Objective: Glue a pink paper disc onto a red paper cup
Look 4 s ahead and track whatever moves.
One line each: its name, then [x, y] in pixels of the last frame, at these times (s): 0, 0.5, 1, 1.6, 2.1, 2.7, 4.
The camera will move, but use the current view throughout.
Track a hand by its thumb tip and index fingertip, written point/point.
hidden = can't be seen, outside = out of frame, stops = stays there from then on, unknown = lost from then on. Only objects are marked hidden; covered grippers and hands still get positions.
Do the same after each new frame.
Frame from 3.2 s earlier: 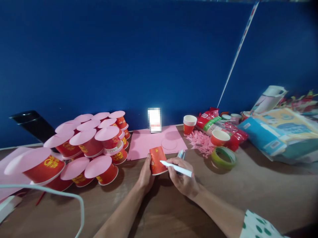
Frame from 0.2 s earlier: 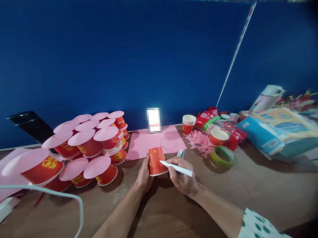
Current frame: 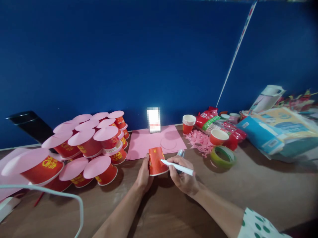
red paper cup with gold print: [158, 161] [157, 161] [159, 162] [158, 162] [159, 162] [158, 160] [157, 154]
white marker pen: [178, 167] [178, 166] [178, 166] [178, 166] [178, 166] [182, 164] [174, 158]
left hand: [151, 153]/[159, 156] [151, 153]/[158, 156] [152, 154]/[159, 156] [151, 153]/[158, 156] [152, 153]/[159, 156] [150, 153]/[158, 154] [162, 163]/[146, 146]
right hand: [172, 165]/[168, 164] [172, 165]/[168, 164] [171, 164]/[168, 163] [172, 164]/[169, 163] [172, 164]/[168, 164] [175, 158]/[170, 153] [168, 159]/[167, 150]

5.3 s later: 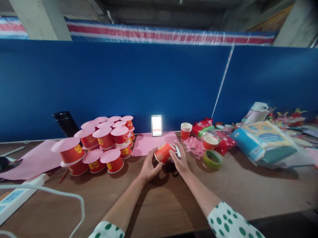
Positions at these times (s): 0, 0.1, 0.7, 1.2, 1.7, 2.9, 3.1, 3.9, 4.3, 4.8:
red paper cup with gold print: [164, 153] [164, 154] [165, 155] [158, 150] [156, 148] [153, 149] [152, 149] [148, 150] stops
white marker pen: [178, 151] [178, 151] [177, 151] [174, 152] [172, 155] [168, 158] [165, 161] stops
left hand: [162, 163]/[157, 148] [162, 163]/[158, 148] [165, 166]/[161, 151] [159, 156]/[158, 148] [155, 153]/[157, 147] [147, 149]/[155, 148] [148, 149]/[154, 147] [144, 149]/[152, 149] stops
right hand: [171, 150]/[173, 143] [171, 150]/[173, 143] [169, 151]/[171, 143] [167, 153]/[170, 142] [166, 156]/[166, 145] [165, 158]/[161, 151] [163, 162]/[157, 153] [163, 164]/[157, 156] [164, 162]/[158, 155] [163, 160]/[158, 155]

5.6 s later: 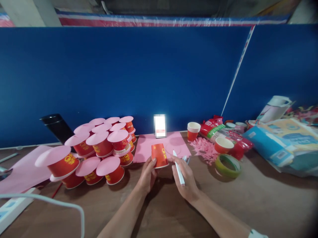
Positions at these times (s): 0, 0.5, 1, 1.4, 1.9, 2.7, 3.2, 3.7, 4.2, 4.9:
red paper cup with gold print: [160, 156] [162, 158] [164, 160] [164, 160] [162, 162] [159, 159] stops
left hand: [156, 158]/[160, 154] [162, 163]/[158, 153] [166, 166]/[161, 154] [166, 167]/[160, 155] [169, 168]/[162, 155] [164, 164]/[156, 154] [164, 163]/[157, 155] [162, 162]/[156, 154] [163, 163]/[156, 154] [160, 161]/[154, 153]
right hand: [175, 166]/[169, 158] [175, 167]/[170, 158] [177, 166]/[173, 155] [176, 164]/[174, 153] [174, 166]/[170, 157] [172, 167]/[168, 158] [171, 170]/[166, 161] stops

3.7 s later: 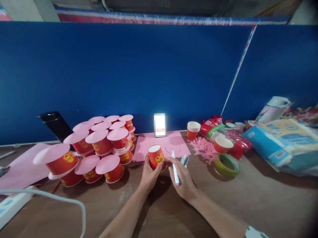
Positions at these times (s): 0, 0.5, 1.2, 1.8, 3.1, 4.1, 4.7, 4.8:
white marker pen: [175, 167] [175, 168] [175, 169] [174, 170] [178, 165] [164, 171] [169, 161] [169, 162]
left hand: [162, 161]/[155, 153] [163, 162]/[155, 153] [160, 160]/[154, 152] [161, 160]/[157, 154] [158, 160]/[158, 153] [153, 158]/[154, 155] stops
right hand: [171, 167]/[166, 158] [171, 168]/[166, 159] [171, 169]/[166, 160] [170, 170]/[165, 161] [174, 165]/[173, 152] [165, 176]/[159, 162] [170, 171]/[163, 160] [170, 170]/[167, 158]

